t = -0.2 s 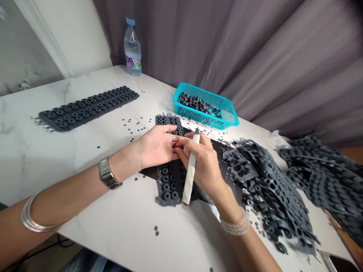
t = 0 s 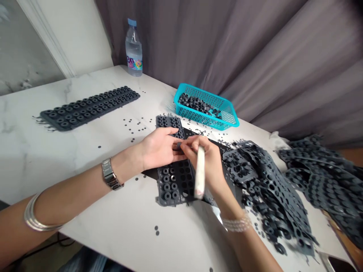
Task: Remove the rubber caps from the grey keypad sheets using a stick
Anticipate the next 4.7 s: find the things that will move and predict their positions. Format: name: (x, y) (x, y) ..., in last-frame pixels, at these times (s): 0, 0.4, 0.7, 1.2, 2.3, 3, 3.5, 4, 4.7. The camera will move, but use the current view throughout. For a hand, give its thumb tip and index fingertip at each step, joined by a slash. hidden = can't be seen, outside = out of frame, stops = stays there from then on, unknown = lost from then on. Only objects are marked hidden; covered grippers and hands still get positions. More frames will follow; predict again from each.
white stick tool: (200, 169) (233, 148) (234, 150) (214, 166) (261, 143) (213, 138) (210, 137) (218, 138) (212, 139)
handful of dark rubber caps: (179, 144) (187, 146) (185, 147) (183, 148) hidden hidden hidden hidden hidden
single dark rubber cap: hidden hidden hidden hidden hidden hidden (182, 144) (180, 129) hidden
right hand: (184, 146)/(197, 154) (198, 142)/(208, 143) (200, 141)/(209, 143) (193, 149)/(205, 152) (245, 121)/(222, 122) (197, 137)/(191, 146) (194, 138)/(190, 146) (201, 135)/(193, 142) (194, 137)/(188, 144)

